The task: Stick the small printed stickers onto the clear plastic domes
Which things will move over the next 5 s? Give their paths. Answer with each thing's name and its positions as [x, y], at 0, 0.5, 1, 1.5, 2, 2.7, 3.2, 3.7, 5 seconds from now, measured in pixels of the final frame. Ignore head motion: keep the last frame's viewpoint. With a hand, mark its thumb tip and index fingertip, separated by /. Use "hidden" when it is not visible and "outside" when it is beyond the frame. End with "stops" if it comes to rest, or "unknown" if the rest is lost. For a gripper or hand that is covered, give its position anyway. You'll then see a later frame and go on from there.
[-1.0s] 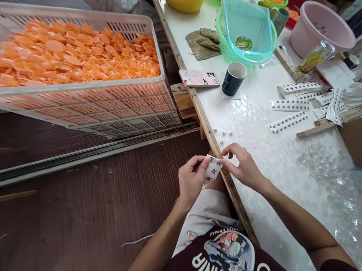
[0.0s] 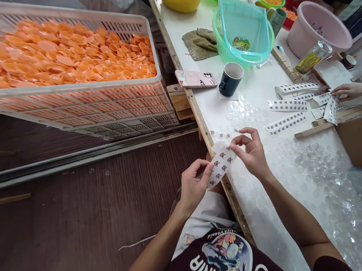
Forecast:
short white strip of printed stickers: [221, 165] [215, 178] [207, 172] [209, 173] [208, 173] [215, 182] stops
left hand: [213, 166]/[213, 165] [211, 174]/[213, 162] [206, 167]/[203, 160] [207, 167]/[205, 160] [207, 166]/[204, 160] [211, 169]/[210, 162] [214, 171]/[212, 163] [215, 172]/[215, 172] [213, 177]/[214, 181]
right hand: [230, 147]/[237, 134] [220, 172]/[220, 157] [231, 141]/[237, 127] [230, 139]/[227, 129] [224, 149]/[224, 151] [215, 168]/[215, 169] [222, 166]/[221, 168] [221, 171]/[221, 173] [242, 156]/[249, 145]

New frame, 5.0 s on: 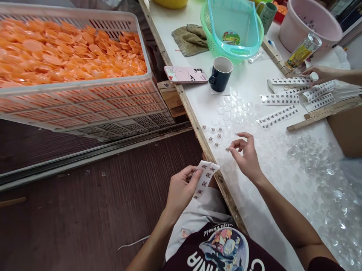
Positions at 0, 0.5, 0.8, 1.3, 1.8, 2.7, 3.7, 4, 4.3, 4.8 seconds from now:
short white strip of printed stickers: [206, 177] [204, 175] [203, 175] [203, 174] [205, 183] [211, 182] [208, 176] [210, 176] [210, 175] [211, 182]
left hand: [203, 171]/[205, 175] [201, 170]/[202, 172] [200, 170]/[201, 172] [200, 168]/[202, 170] [206, 169]/[205, 169] [208, 170]/[206, 182] [205, 168]/[202, 181] [206, 169]/[204, 180] [208, 168]/[208, 173] [209, 167]/[208, 175]
right hand: [232, 149]/[238, 138] [225, 147]/[223, 138] [219, 152]/[220, 155] [218, 152]/[216, 147] [209, 170]/[209, 171] [216, 165]/[219, 156] [233, 145]/[233, 148] [232, 147]/[232, 145] [221, 159]/[223, 153] [220, 169]/[220, 170]

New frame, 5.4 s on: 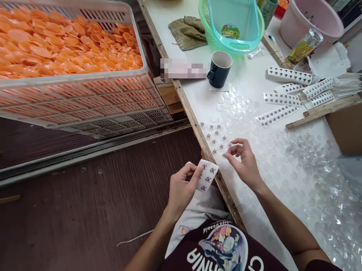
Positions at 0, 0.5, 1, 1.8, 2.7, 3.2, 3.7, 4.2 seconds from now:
short white strip of printed stickers: [206, 175] [205, 175] [206, 173] [209, 179] [211, 178] [212, 172] [210, 169] [211, 169]
right hand: [227, 154]/[232, 145] [224, 155]/[222, 148] [228, 152]/[227, 148] [218, 170]/[217, 172] [221, 168]/[220, 169] [231, 150]/[238, 140] [234, 135]/[232, 125] [238, 142]/[238, 143]

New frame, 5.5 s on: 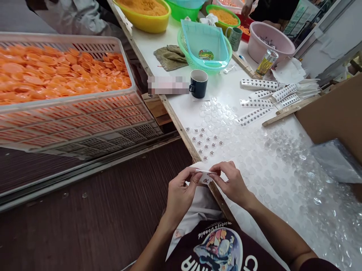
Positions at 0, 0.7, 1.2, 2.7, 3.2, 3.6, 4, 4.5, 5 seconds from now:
short white strip of printed stickers: [205, 175] [204, 185] [212, 183] [195, 187] [197, 187] [191, 185] [198, 194] [202, 197] [202, 191]
left hand: [201, 174]/[202, 175] [200, 178]/[197, 190] [202, 184]/[203, 192] [187, 189]/[191, 191] [189, 188]/[193, 191] [189, 183]/[192, 185] [197, 183]/[200, 181] [201, 184]/[197, 195] [199, 184]/[200, 188]
right hand: [211, 174]/[210, 173] [217, 176]/[214, 174] [220, 167]/[224, 155] [214, 162]/[214, 158] [212, 161]/[212, 158] [199, 187]/[202, 179] [205, 182]/[204, 185] [204, 186]/[207, 194] [208, 183]/[207, 180]

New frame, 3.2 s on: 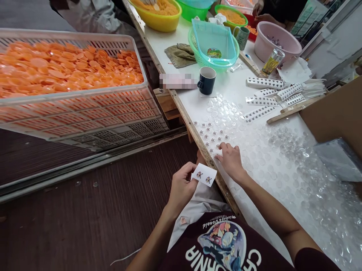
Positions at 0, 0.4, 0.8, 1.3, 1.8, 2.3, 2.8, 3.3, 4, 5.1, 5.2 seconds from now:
short white strip of printed stickers: [204, 175] [199, 172] [205, 180] [209, 183] [209, 178] [209, 178] [211, 179] [210, 179] [210, 179] outside hidden
left hand: [197, 175]/[200, 178] [197, 171]/[199, 173] [205, 169]/[207, 169] [208, 171]/[204, 181] [206, 172]/[207, 176] [206, 171]/[207, 177] [209, 172]/[206, 181] [206, 172]/[206, 179] [205, 173]/[205, 179] [278, 212]/[273, 200] [281, 218]/[276, 205]
right hand: [217, 154]/[218, 151] [207, 174]/[209, 167] [212, 170]/[211, 172] [211, 173]/[214, 181] [215, 171]/[214, 169] [215, 172]/[214, 170] [217, 168]/[218, 163] [235, 148]/[238, 141] [228, 160]/[227, 162] unknown

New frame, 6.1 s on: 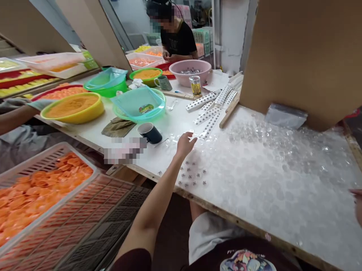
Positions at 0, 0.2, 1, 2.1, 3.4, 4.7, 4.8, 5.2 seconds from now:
long white strip of printed stickers: [205, 116] [205, 116] [204, 167] [200, 227] [204, 206] [195, 205] [190, 209] [196, 219]
left hand: [196, 138]/[194, 135] [200, 122]/[194, 117] [211, 155]/[200, 147] [193, 189]/[194, 195] [193, 192]/[196, 197] [185, 191]/[187, 195] [184, 191]/[184, 197] [182, 187]/[191, 185]
right hand: outside/[353, 193] [296, 170]/[291, 169] [208, 166]/[202, 150] [200, 188]/[205, 192] [208, 160]/[209, 152] [200, 164]/[198, 164] [192, 171]/[189, 171] [186, 189]/[187, 190]

